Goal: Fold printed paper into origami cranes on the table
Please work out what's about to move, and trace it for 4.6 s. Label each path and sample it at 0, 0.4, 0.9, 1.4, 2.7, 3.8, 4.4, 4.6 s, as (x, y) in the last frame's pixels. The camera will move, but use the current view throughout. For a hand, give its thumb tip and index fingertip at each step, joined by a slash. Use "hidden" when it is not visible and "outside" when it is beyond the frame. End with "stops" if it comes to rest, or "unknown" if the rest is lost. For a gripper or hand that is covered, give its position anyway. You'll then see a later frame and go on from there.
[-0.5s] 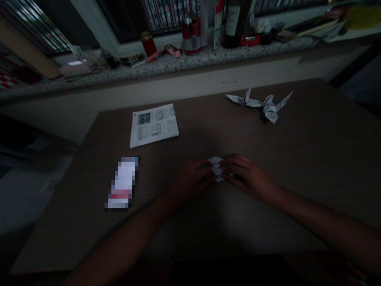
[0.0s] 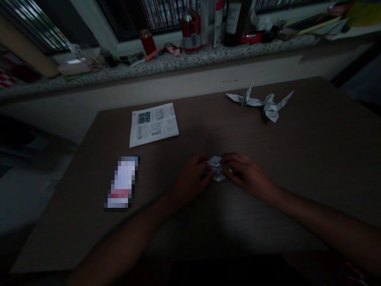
left hand: (213, 172)/(213, 172) (213, 170)/(210, 172) (214, 170)/(210, 172) (213, 170)/(210, 171) (207, 178)/(217, 171) (210, 180)/(217, 173) stops
right hand: (223, 172)/(220, 170) (223, 170)/(225, 172) (222, 169)/(227, 172) (222, 169)/(226, 171) (222, 171)/(218, 169) (236, 194)/(225, 172) (234, 195)/(222, 170) (230, 197)/(218, 172)

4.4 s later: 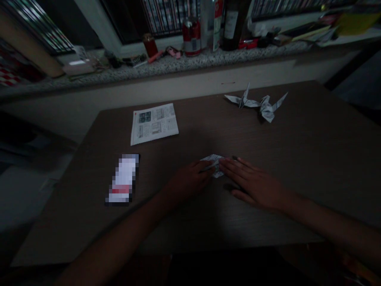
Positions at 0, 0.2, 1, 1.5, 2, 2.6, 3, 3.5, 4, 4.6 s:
left hand: (209, 177)/(216, 171) (210, 178)/(217, 170) (196, 181)/(204, 173) (205, 186)/(208, 171) (209, 193)/(214, 170) (209, 192)/(214, 171) (209, 185)/(213, 172) (208, 183)/(213, 172) (208, 183)/(214, 171) (208, 180)/(212, 170)
right hand: (231, 191)/(220, 167) (228, 193)/(216, 169) (227, 194)/(216, 169) (224, 190)/(213, 169) (223, 196)/(213, 166) (232, 187)/(222, 165) (229, 170)/(219, 162) (231, 171)/(220, 160) (231, 171)/(222, 162) (230, 170)/(223, 163)

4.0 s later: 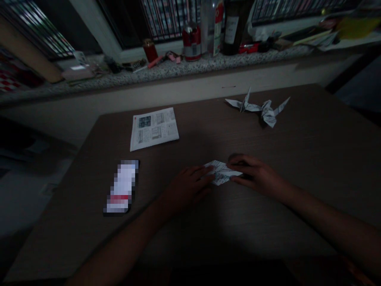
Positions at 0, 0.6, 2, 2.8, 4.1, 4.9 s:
left hand: (210, 190)/(216, 178) (209, 187)/(214, 176) (209, 185)/(214, 176) (210, 184)/(215, 175) (213, 175)/(214, 173) (215, 179)/(217, 176)
right hand: (233, 178)/(224, 168) (233, 177)/(225, 169) (233, 164)/(229, 161) (228, 180)/(219, 172) (225, 174)/(222, 174) (225, 177)/(223, 176)

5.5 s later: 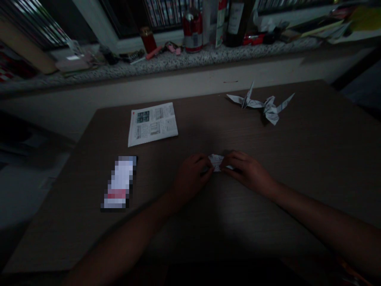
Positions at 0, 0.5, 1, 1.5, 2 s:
left hand: (212, 169)/(212, 167) (209, 175)/(213, 171) (207, 176)/(214, 171) stops
right hand: (223, 170)/(221, 168) (223, 171)/(219, 170) (225, 172)/(219, 171) (227, 180)/(216, 170) (229, 190)/(217, 169)

